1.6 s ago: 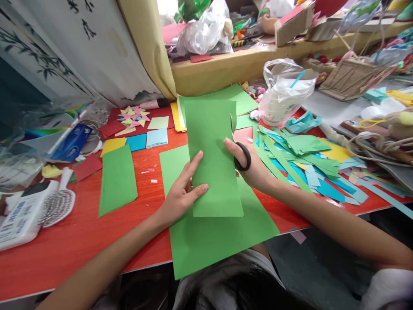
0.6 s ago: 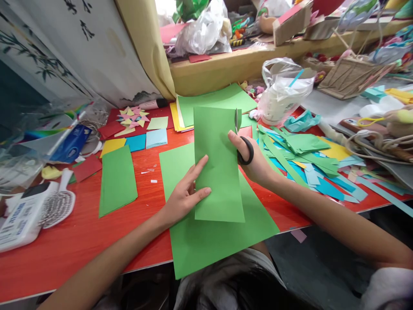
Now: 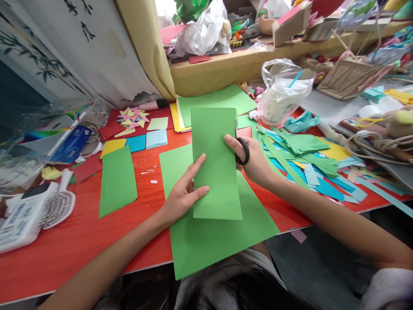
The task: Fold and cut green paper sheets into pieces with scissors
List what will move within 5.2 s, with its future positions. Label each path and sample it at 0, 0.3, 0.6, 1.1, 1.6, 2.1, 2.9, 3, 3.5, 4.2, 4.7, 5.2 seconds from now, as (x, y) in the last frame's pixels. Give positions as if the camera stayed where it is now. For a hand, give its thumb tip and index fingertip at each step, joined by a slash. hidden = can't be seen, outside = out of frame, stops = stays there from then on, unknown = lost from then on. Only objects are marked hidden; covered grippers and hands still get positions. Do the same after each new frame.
black-handled scissors: (241, 146) (243, 143) (242, 142) (242, 141) (240, 139) (241, 139) (241, 136) (240, 137) (222, 158) (222, 157) (225, 155) (220, 163)
folded green paper sheet with creases: (216, 164) (216, 165) (216, 166) (214, 164) (209, 163) (210, 165) (213, 168) (212, 170) (212, 203) (211, 203) (211, 203) (194, 177)
left hand: (209, 188)/(204, 156) (210, 189)/(206, 157) (210, 189)/(205, 156) (208, 186)/(203, 155) (202, 181)/(200, 152) (202, 182)/(202, 153) (205, 183)/(205, 156) (204, 179)/(204, 157) (189, 164)/(188, 151) (189, 165)/(187, 151) (199, 172)/(199, 166) (180, 157)/(179, 158)
right hand: (228, 136)/(234, 157) (231, 132)/(234, 154) (230, 132)/(235, 153) (234, 129)/(227, 148) (232, 128)/(229, 143) (235, 125)/(232, 148) (227, 139)/(238, 143) (227, 141)/(238, 144) (210, 167)/(220, 162) (209, 165)/(217, 160) (209, 162)/(216, 157) (205, 165)/(213, 172)

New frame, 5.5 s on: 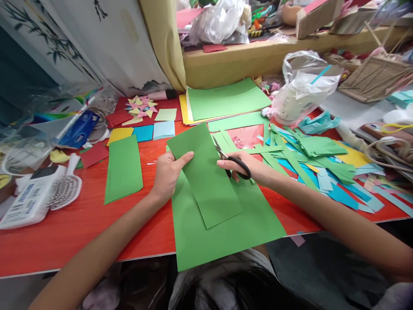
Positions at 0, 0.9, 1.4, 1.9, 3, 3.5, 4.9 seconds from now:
black-handled scissors: (231, 162) (234, 164) (232, 162) (231, 166) (233, 169) stops
left hand: (195, 152)/(193, 150) (197, 155)/(195, 153) (190, 151)/(188, 151) (187, 149)/(180, 156) (190, 152)/(182, 160) (193, 153)/(187, 158) (191, 151)/(192, 149)

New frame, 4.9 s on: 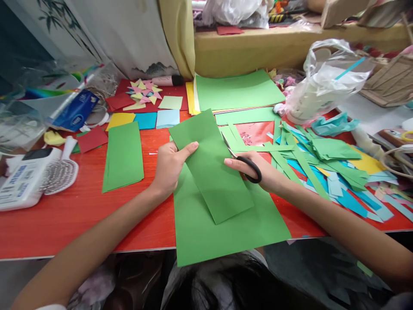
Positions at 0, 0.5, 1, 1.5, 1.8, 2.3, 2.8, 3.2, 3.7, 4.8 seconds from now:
folded green paper sheet with creases: (212, 166) (214, 165) (215, 166) (216, 168) (216, 171) (217, 172) (218, 175) (219, 176) (220, 180) (221, 185)
left hand: (200, 142)/(200, 141) (200, 143)/(199, 142) (202, 144)/(201, 143) (203, 145)/(201, 142) (204, 146)/(201, 147) (203, 148)/(201, 148) (206, 149)/(201, 148) (206, 152)/(201, 150) (208, 154)/(201, 156) (211, 158)/(205, 163)
right hand: (222, 164)/(241, 173) (224, 163)/(241, 173) (223, 164)/(232, 175) (224, 163)/(230, 174) (223, 162)/(231, 173) (225, 161)/(240, 172) (224, 161)/(233, 173) stops

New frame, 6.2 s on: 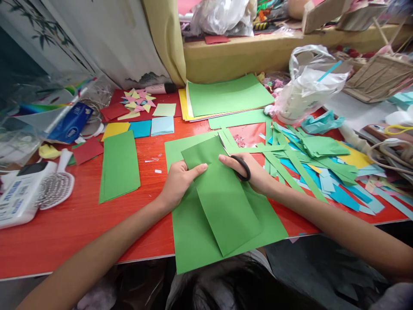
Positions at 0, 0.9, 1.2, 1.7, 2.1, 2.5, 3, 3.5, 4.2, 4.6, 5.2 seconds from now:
black-handled scissors: (237, 164) (238, 163) (238, 158) (238, 145) (236, 150) (235, 151) (235, 151) (235, 147) (218, 143) (235, 126) (240, 124)
folded green paper sheet with creases: (220, 195) (218, 194) (219, 195) (219, 195) (215, 194) (215, 197) (216, 197) (214, 198) (187, 221) (192, 218) (194, 208)
pile of green and blue paper scraps: (312, 160) (312, 160) (312, 160) (312, 160) (312, 160) (312, 160) (312, 160) (312, 160) (312, 160) (312, 160) (308, 153)
left hand: (207, 168)/(207, 168) (208, 165)/(207, 167) (208, 165)/(207, 168) (206, 164)/(205, 171) (203, 163)/(204, 167) (204, 165)/(205, 169) (204, 166)/(204, 169) (204, 165)/(204, 168) (199, 187)/(207, 185) (208, 194)/(218, 188) (204, 191)/(215, 186)
right hand: (219, 159)/(230, 172) (220, 156)/(235, 172) (219, 155)/(235, 170) (221, 150)/(232, 165) (219, 160)/(229, 168) (218, 160)/(230, 168) (217, 158)/(232, 170) (221, 150)/(227, 165) (209, 156)/(204, 148) (222, 136)/(224, 124) (230, 134)/(228, 124)

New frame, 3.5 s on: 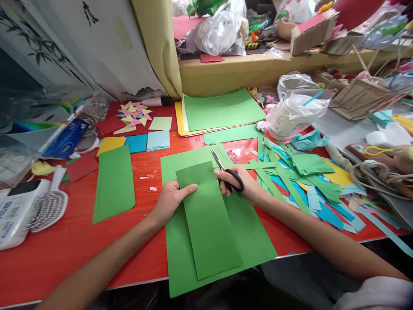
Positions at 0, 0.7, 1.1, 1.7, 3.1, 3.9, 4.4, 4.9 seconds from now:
black-handled scissors: (226, 176) (209, 174) (225, 156) (232, 154) (278, 140) (274, 148) (257, 153) (257, 153)
folded green paper sheet with creases: (208, 220) (180, 248) (185, 244) (187, 233) (180, 246) (182, 248) (197, 202) (197, 202)
left hand: (198, 187)/(199, 188) (193, 212)/(201, 208) (201, 218)/(211, 210) (197, 215)/(208, 208) (197, 215)/(203, 209) (197, 210)/(202, 205) (185, 172)/(185, 171) (184, 170)/(184, 165)
right hand: (214, 173)/(220, 187) (202, 182)/(198, 170) (215, 159)/(217, 145) (223, 156)/(222, 144) (270, 132)/(269, 135) (263, 150)/(262, 137) (244, 149)/(248, 136) (202, 179)/(211, 186)

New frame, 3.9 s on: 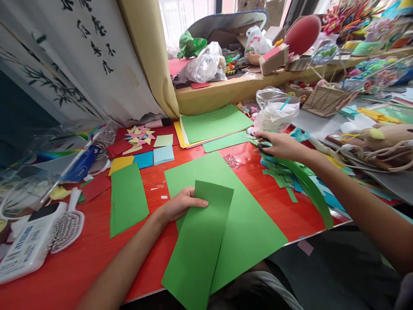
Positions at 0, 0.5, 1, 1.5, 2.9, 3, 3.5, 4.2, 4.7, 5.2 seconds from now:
black-handled scissors: (265, 146) (252, 153) stops
folded green paper sheet with creases: (200, 241) (207, 200) (207, 201) (218, 181) (228, 214) (230, 208) (202, 186) (220, 199) (228, 217) (228, 230)
plain folded green paper: hidden hidden hidden (188, 190) (179, 213) stops
left hand: (209, 205)/(212, 201) (193, 175)/(192, 175) (191, 174)/(190, 171) (172, 173)/(167, 164) (190, 181)/(189, 190) (186, 175)/(194, 183) (173, 164)/(174, 154) (248, 264)/(261, 266) (208, 175)/(205, 175) (213, 180)/(215, 182)
right hand: (256, 149)/(254, 139) (240, 150)/(241, 139) (208, 178)/(217, 186) (221, 162)/(221, 169) (217, 170)/(224, 177) (217, 167)/(224, 174) (220, 184)/(217, 183) (225, 160)/(220, 165) (226, 166)/(222, 165) (218, 179)/(214, 183)

